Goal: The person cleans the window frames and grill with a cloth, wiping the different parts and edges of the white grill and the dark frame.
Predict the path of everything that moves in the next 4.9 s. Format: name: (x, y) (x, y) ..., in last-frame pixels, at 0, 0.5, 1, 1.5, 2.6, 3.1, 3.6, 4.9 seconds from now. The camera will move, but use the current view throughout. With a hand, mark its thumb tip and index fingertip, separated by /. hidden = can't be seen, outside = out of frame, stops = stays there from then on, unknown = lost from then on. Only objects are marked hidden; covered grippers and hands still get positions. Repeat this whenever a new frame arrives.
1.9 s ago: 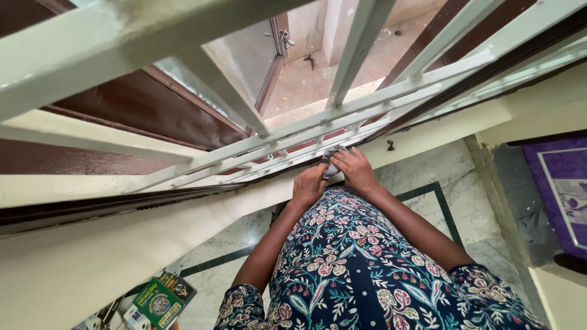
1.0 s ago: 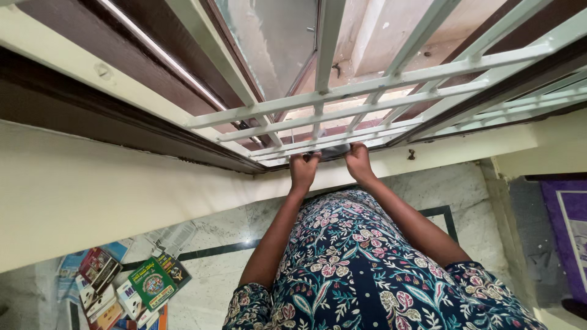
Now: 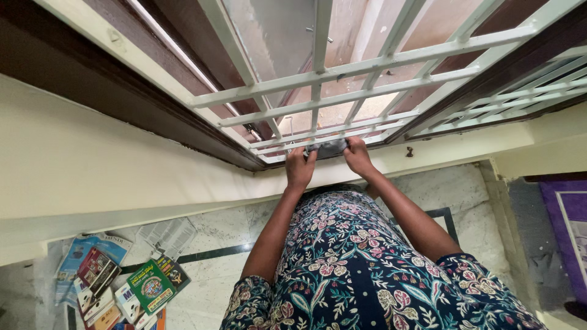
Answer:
grey cleaning cloth: (327, 149) (316, 176) (304, 146) (303, 148) (280, 170) (285, 177) (365, 168) (427, 155)
left hand: (314, 151)/(309, 140) (313, 179)/(311, 176) (277, 166)/(271, 152) (296, 149)/(295, 147) (285, 186)/(272, 173) (295, 203)/(290, 184) (371, 198)/(364, 180) (411, 190)/(417, 168)
right hand: (345, 145)/(345, 143) (327, 186)/(326, 161) (324, 147)/(324, 138) (309, 146)/(310, 144) (298, 185)/(291, 172) (298, 189)/(296, 185) (370, 182)/(370, 173) (432, 164)/(441, 147)

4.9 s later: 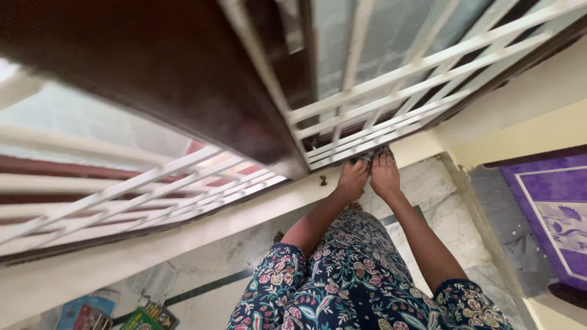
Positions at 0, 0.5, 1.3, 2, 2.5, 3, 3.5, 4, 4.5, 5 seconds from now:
grey cleaning cloth: (369, 157) (286, 190) (246, 196) (318, 177) (384, 150) (398, 145) (311, 176) (276, 190) (275, 195) (265, 164)
left hand: (362, 193)/(364, 171) (293, 217)/(285, 192) (257, 218)/(246, 199) (322, 212)/(319, 186) (371, 187)/(373, 166) (383, 182)/(385, 162) (313, 201)/(313, 179) (268, 206)/(261, 195) (269, 201)/(270, 197) (222, 200)/(217, 186)
right hand: (373, 166)/(378, 147) (293, 202)/(295, 182) (257, 217)/(250, 188) (329, 210)/(327, 179) (383, 168)/(389, 142) (395, 157)/(405, 136) (321, 185)/(318, 164) (299, 190)/(296, 183) (280, 210)/(272, 182) (307, 158)/(304, 150)

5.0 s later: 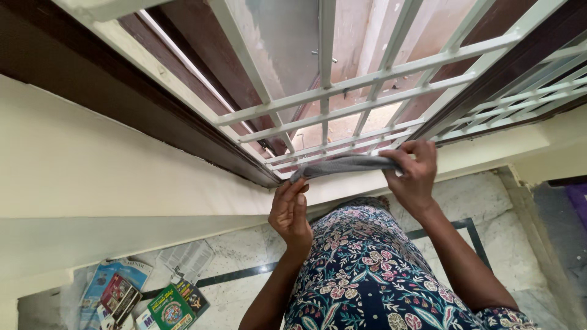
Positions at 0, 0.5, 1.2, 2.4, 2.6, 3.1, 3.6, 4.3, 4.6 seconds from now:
grey cleaning cloth: (347, 165) (337, 133) (333, 140) (334, 144) (338, 145) (334, 142) (349, 166) (284, 160) (373, 140)
left hand: (300, 196)/(297, 181) (338, 152)/(311, 127) (321, 126)/(318, 120) (321, 128)/(317, 115) (325, 132)/(321, 126) (324, 136)/(317, 123) (333, 175)/(325, 182) (265, 174)/(265, 159) (356, 150)/(364, 140)
right hand: (388, 164)/(387, 155) (346, 141)/(355, 113) (338, 128)/(337, 124) (337, 127)/(342, 121) (338, 133)/(337, 130) (336, 134)/(340, 128) (369, 155)/(379, 155) (282, 158)/(280, 151) (372, 137)/(377, 131)

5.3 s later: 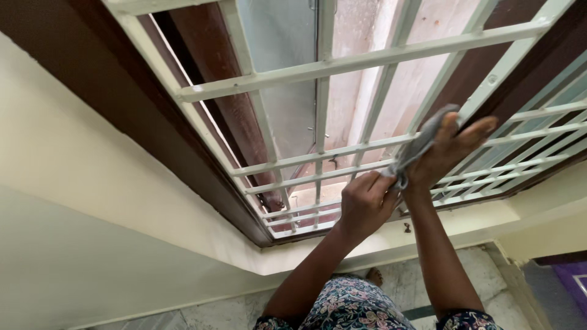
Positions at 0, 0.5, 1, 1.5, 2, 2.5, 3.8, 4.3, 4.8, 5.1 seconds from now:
grey cleaning cloth: (417, 147) (262, 191) (315, 215) (304, 193) (313, 167) (304, 149) (318, 168) (312, 207) (324, 177) (279, 195)
left hand: (395, 185)/(392, 179) (285, 210)/(277, 218) (283, 217)/(279, 210) (274, 204)/(257, 199) (335, 206)/(295, 180) (287, 174)/(279, 152) (314, 180)/(307, 180) (278, 222)/(271, 213) (308, 201)/(297, 197) (263, 220)/(251, 212)
right hand: (423, 146)/(465, 121) (257, 179)/(251, 157) (343, 207)/(348, 201) (354, 167)/(359, 157) (322, 175)/(340, 173) (286, 164)/(286, 156) (340, 170)/(336, 166) (337, 190)/(343, 183) (341, 167)/(343, 157) (292, 188)/(286, 173)

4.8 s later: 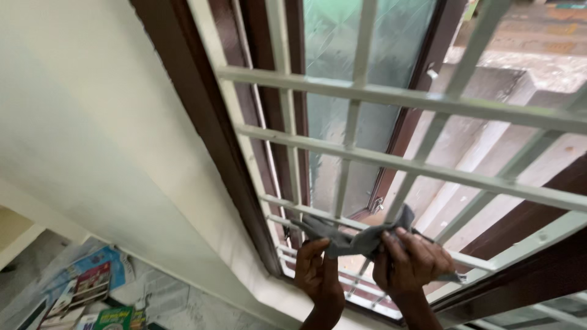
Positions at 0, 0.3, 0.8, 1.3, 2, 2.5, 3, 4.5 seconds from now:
grey cleaning cloth: (358, 240) (310, 230) (321, 220) (334, 218) (388, 238) (412, 244) (384, 246) (309, 55)
left hand: (331, 251)/(325, 242) (285, 242)/(280, 229) (311, 243)/(312, 237) (328, 236)/(329, 236) (419, 265)/(424, 258) (448, 257)/(450, 251) (375, 242)/(365, 226) (274, 36)/(272, 8)
right hand: (378, 241)/(386, 233) (325, 231)/(327, 215) (321, 236)/(327, 227) (336, 238)/(343, 233) (396, 245)/(404, 245) (434, 250)/(440, 249) (414, 271)/(425, 253) (277, 10)/outside

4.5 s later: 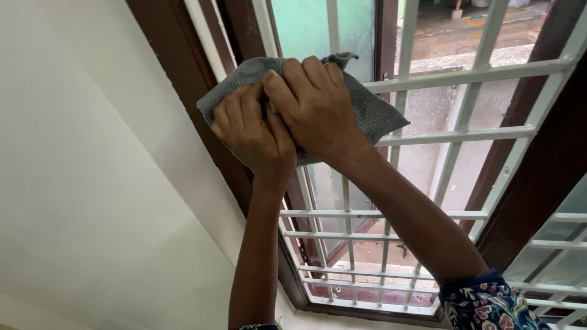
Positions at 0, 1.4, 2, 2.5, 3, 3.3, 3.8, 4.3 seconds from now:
grey cleaning cloth: (298, 105) (319, 155) (268, 156) (341, 149) (374, 162) (375, 161) (244, 136) (287, 138)
left hand: (273, 100)/(266, 84) (279, 184)/(286, 170) (241, 175)/(243, 163) (320, 172)/(321, 163) (347, 177)/(353, 171) (348, 175)/(342, 168) (226, 166)/(223, 160) (288, 158)/(286, 154)
right hand: (271, 85)/(272, 75) (310, 185)/(306, 178) (271, 180)/(267, 177) (345, 176)/(350, 173) (377, 173)/(398, 165) (391, 174)/(396, 166) (246, 169)/(247, 167) (298, 171)/(300, 165)

